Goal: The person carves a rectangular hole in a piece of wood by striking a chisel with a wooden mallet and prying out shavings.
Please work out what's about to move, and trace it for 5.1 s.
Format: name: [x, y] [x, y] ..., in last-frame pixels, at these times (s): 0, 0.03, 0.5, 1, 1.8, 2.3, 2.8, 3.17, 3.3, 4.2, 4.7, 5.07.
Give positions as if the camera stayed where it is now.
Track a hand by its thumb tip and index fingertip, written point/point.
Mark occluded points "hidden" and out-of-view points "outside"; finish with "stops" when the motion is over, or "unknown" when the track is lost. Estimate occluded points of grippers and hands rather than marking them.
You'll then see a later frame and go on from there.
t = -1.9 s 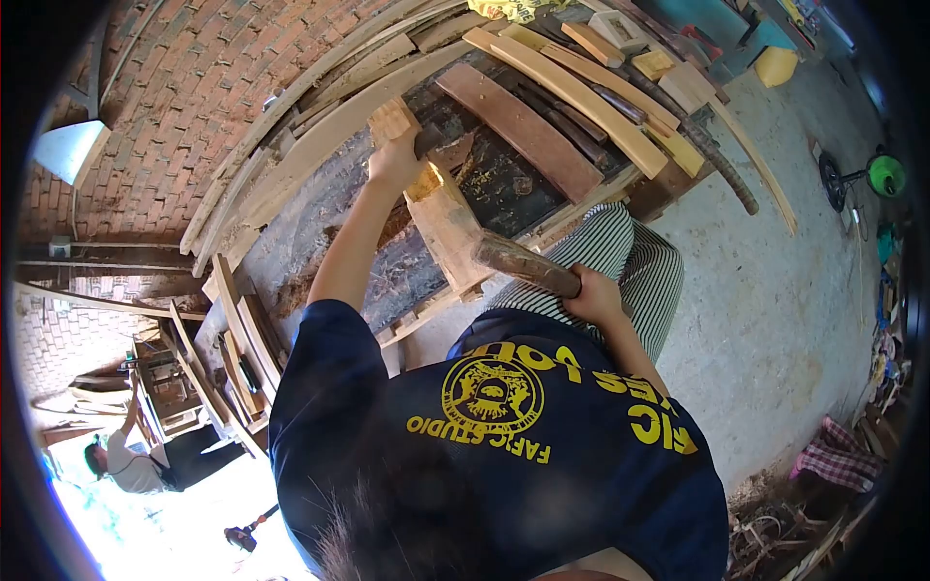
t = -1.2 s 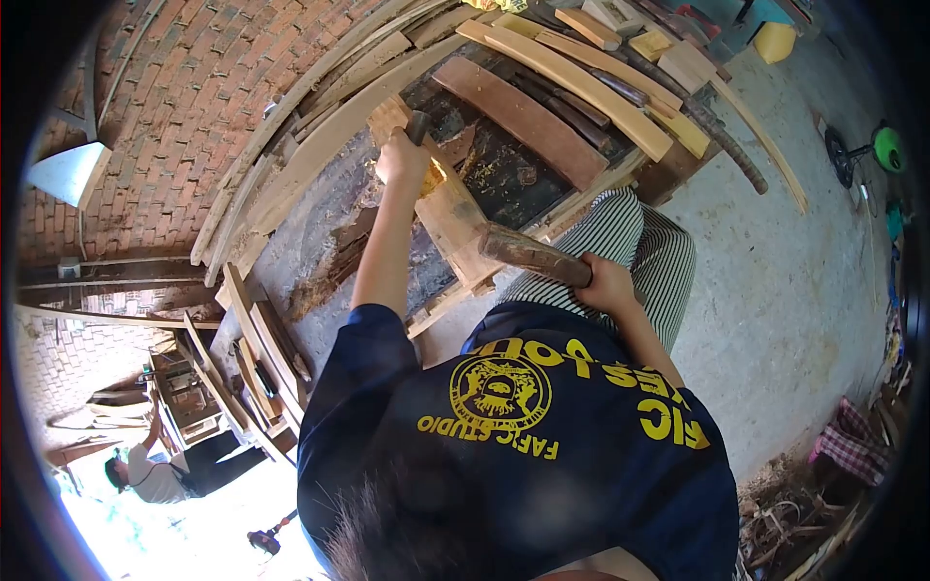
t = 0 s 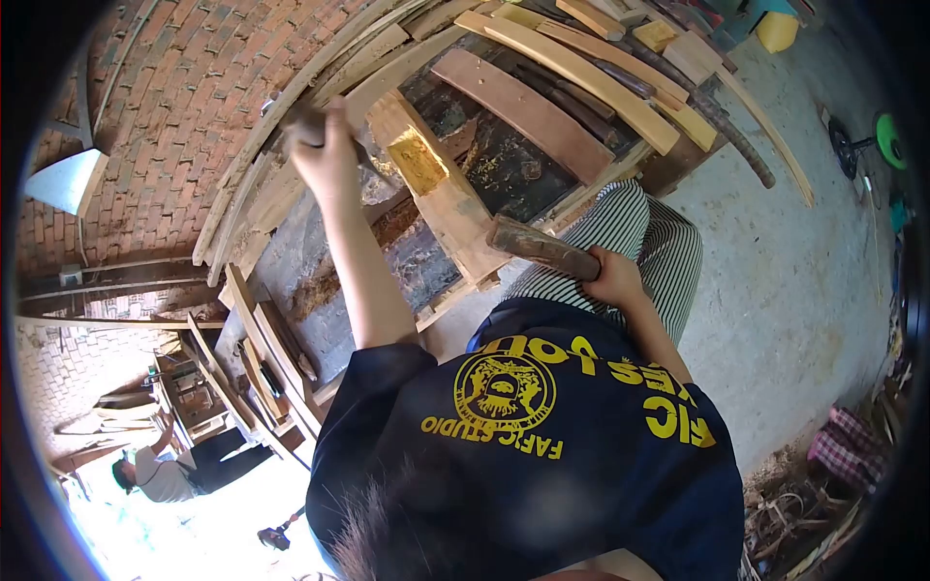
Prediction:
wooden-handled chisel: [340, 144] [332, 143] [374, 129] [368, 117] [409, 71] [445, 89] [449, 94] [434, 96] [427, 95] [441, 100] [431, 100] [427, 103]
dark wooden club mallet: [543, 248] [543, 248] [545, 249] [545, 247] [545, 249] [591, 190] [557, 46] [544, 70] [533, 64] [503, 20] [535, 44] [518, 7]
left hand: [338, 99]/[335, 119] [324, 99]/[322, 117] [377, 101]/[357, 109] [373, 82]/[351, 93] [439, 53]/[410, 53] [477, 60]/[454, 44] [481, 60]/[465, 47] [463, 64]/[437, 46] [455, 64]/[426, 48] [468, 61]/[453, 53] [461, 62]/[445, 52] [456, 62]/[440, 56]
right hand: [587, 281]/[590, 263] [587, 282]/[589, 263] [586, 283]/[589, 262] [587, 282]/[589, 262] [587, 283]/[590, 263] [600, 253]/[600, 212] [538, 64]/[571, 8] [532, 108]/[560, 43] [522, 105]/[550, 34] [493, 55]/outside [539, 84]/[545, 7] [516, 58]/outside

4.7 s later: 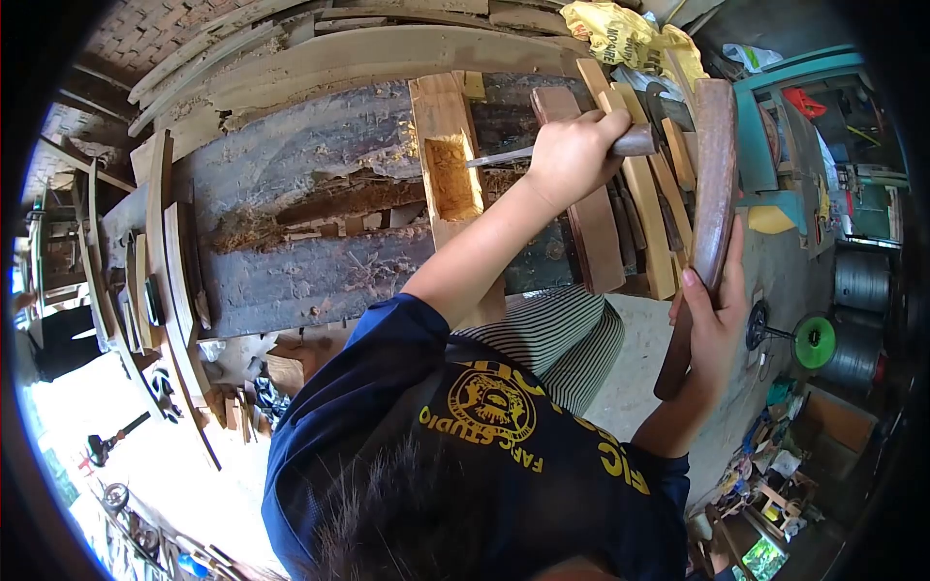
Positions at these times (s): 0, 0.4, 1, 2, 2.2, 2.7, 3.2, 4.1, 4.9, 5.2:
wooden-handled chisel: [558, 151] [551, 149] [545, 142] [519, 229] [514, 237] [492, 256] [480, 254] [465, 235] [488, 287] [493, 297]
dark wooden club mallet: [709, 237] [740, 221] [670, 237] [644, 332] [613, 342] [573, 367] [513, 334] [492, 317] [534, 315] [538, 314]
light wood block with rectangular hole: [455, 195] [455, 195] [455, 195] [455, 195] [455, 195] [455, 195] [455, 195] [455, 195] [460, 216] [473, 229]
left hand: [615, 149]/[616, 131] [612, 145]/[608, 129] [607, 136]/[601, 118] [569, 265]/[576, 246] [559, 280]/[562, 257] [518, 301]/[527, 282] [507, 299]/[514, 285] [495, 281]/[503, 267] [501, 333]/[524, 320] [505, 346]/[521, 332]
right hand: [691, 272]/[736, 217] [708, 257]/[759, 210] [664, 265]/[698, 207] [578, 362]/[616, 339] [554, 370]/[591, 347] [533, 366]/[548, 352] [517, 361]/[541, 347] [515, 355]/[537, 339] [526, 367]/[543, 353] [525, 366]/[541, 353]

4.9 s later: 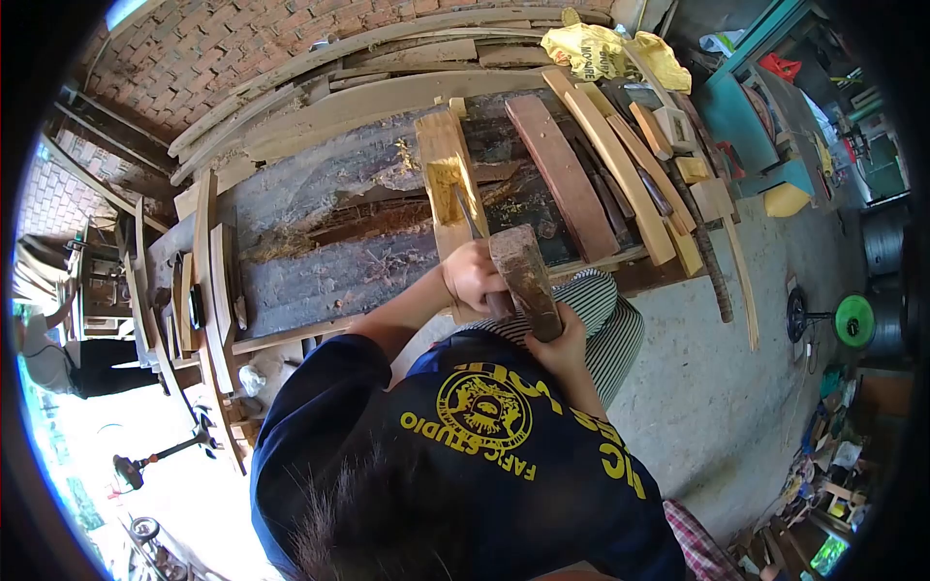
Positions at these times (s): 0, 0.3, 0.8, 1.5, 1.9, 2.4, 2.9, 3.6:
wooden-handled chisel: [481, 257] [486, 265] [491, 234] [484, 225] [486, 220] [491, 232] [493, 224] [489, 217]
dark wooden club mallet: [529, 282] [534, 281] [563, 331] [506, 308] [501, 296] [507, 332] [504, 297] [515, 296]
light wood block with rectangular hole: [455, 208] [465, 214] [470, 192] stops
left hand: [501, 302]/[518, 283] [506, 313]/[516, 293] [507, 277]/[516, 256] [503, 266]/[511, 249] [501, 266]/[514, 247] stops

